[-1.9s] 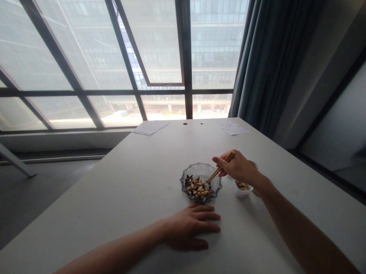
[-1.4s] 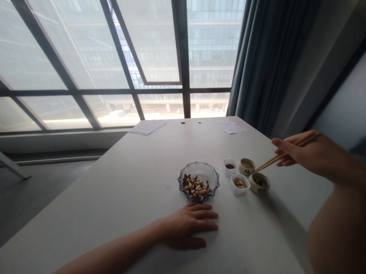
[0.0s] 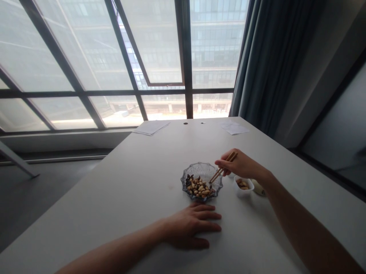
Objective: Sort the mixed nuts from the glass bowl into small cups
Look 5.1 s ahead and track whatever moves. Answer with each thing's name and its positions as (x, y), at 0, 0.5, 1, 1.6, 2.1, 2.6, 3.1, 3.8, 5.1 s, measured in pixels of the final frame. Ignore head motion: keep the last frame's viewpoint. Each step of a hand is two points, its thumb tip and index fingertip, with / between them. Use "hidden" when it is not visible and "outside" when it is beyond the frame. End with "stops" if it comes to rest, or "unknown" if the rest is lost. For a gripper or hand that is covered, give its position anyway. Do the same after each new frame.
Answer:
pair of wooden chopsticks: (223, 167) (224, 166) (242, 155) (281, 154) (230, 166) (223, 169) (224, 169) (254, 153) (224, 171)
right hand: (213, 164)/(221, 172) (213, 160)/(220, 168) (231, 145)/(236, 155) (268, 141)/(273, 149) (220, 163)/(227, 171) (212, 167)/(221, 174) (212, 164)/(220, 173) (243, 144)/(247, 154) (210, 164)/(221, 175)

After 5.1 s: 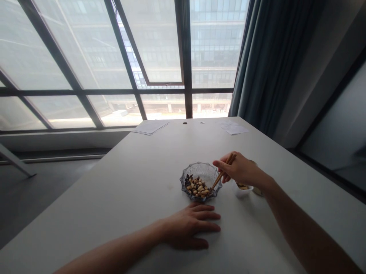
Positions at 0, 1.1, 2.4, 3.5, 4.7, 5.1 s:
pair of wooden chopsticks: (223, 171) (253, 145) (257, 145) (219, 168) (238, 153) (216, 170)
right hand: (209, 164)/(221, 175) (242, 134)/(245, 144) (246, 133)/(251, 143) (209, 161)/(219, 171) (231, 148)/(233, 155) (208, 169)/(213, 175)

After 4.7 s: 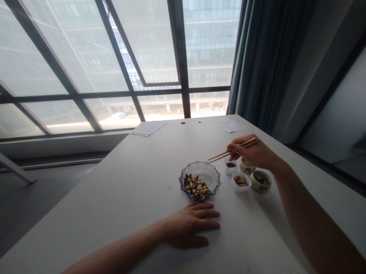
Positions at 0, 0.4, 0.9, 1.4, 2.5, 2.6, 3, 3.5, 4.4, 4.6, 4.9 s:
pair of wooden chopsticks: (233, 151) (213, 168) (214, 167) (212, 166) (262, 142) (258, 141) (217, 165) (215, 166) stops
right hand: (226, 146)/(229, 153) (205, 168)/(210, 173) (205, 161)/(213, 170) (202, 159)/(210, 167) (248, 133)/(256, 143) (242, 134)/(250, 143) (206, 162)/(216, 169) (205, 159)/(211, 167) (202, 162)/(210, 167) (203, 161)/(210, 168) (204, 158)/(210, 166)

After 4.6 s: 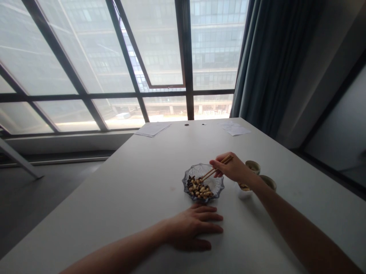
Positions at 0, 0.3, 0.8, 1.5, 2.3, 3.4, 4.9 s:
pair of wooden chopsticks: (217, 168) (218, 167) (228, 165) (230, 163) (246, 150) (221, 164) (215, 167)
pale nut: hidden (200, 180) (213, 184) (214, 179) hidden hidden hidden
right hand: (208, 163)/(214, 170) (209, 160)/(214, 168) (217, 159)/(227, 166) (222, 154)/(229, 164) (239, 142)/(241, 150) (214, 152)/(220, 165) (208, 159)/(213, 169)

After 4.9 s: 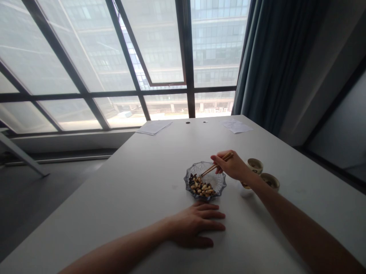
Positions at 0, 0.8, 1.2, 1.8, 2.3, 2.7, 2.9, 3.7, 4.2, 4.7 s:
pair of wooden chopsticks: (217, 165) (244, 150) (220, 163) (223, 161) (286, 145) (279, 154) (278, 154) (278, 153) (216, 166) (216, 168)
right hand: (210, 156)/(215, 167) (234, 137)/(236, 150) (213, 158)/(219, 166) (217, 146)/(221, 160) (275, 130)/(277, 142) (264, 143)/(273, 152) (264, 143)/(272, 151) (261, 142)/(269, 149) (208, 157)/(213, 166) (207, 157)/(213, 169)

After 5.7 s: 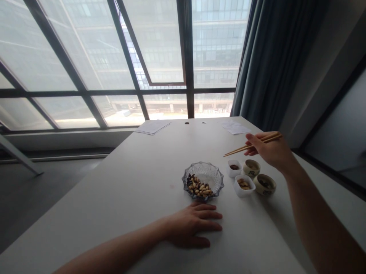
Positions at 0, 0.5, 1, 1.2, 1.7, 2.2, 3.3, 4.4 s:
pair of wooden chopsticks: (253, 145) (215, 169) (214, 170) (214, 170) (215, 168) (214, 169) (265, 141) (218, 166)
right hand: (243, 135)/(245, 144) (208, 167)/(214, 173) (206, 166)/(211, 173) (206, 165)/(211, 171) (207, 163)/(214, 171) (205, 165)/(211, 172) (253, 132)/(257, 141) (211, 162)/(215, 169)

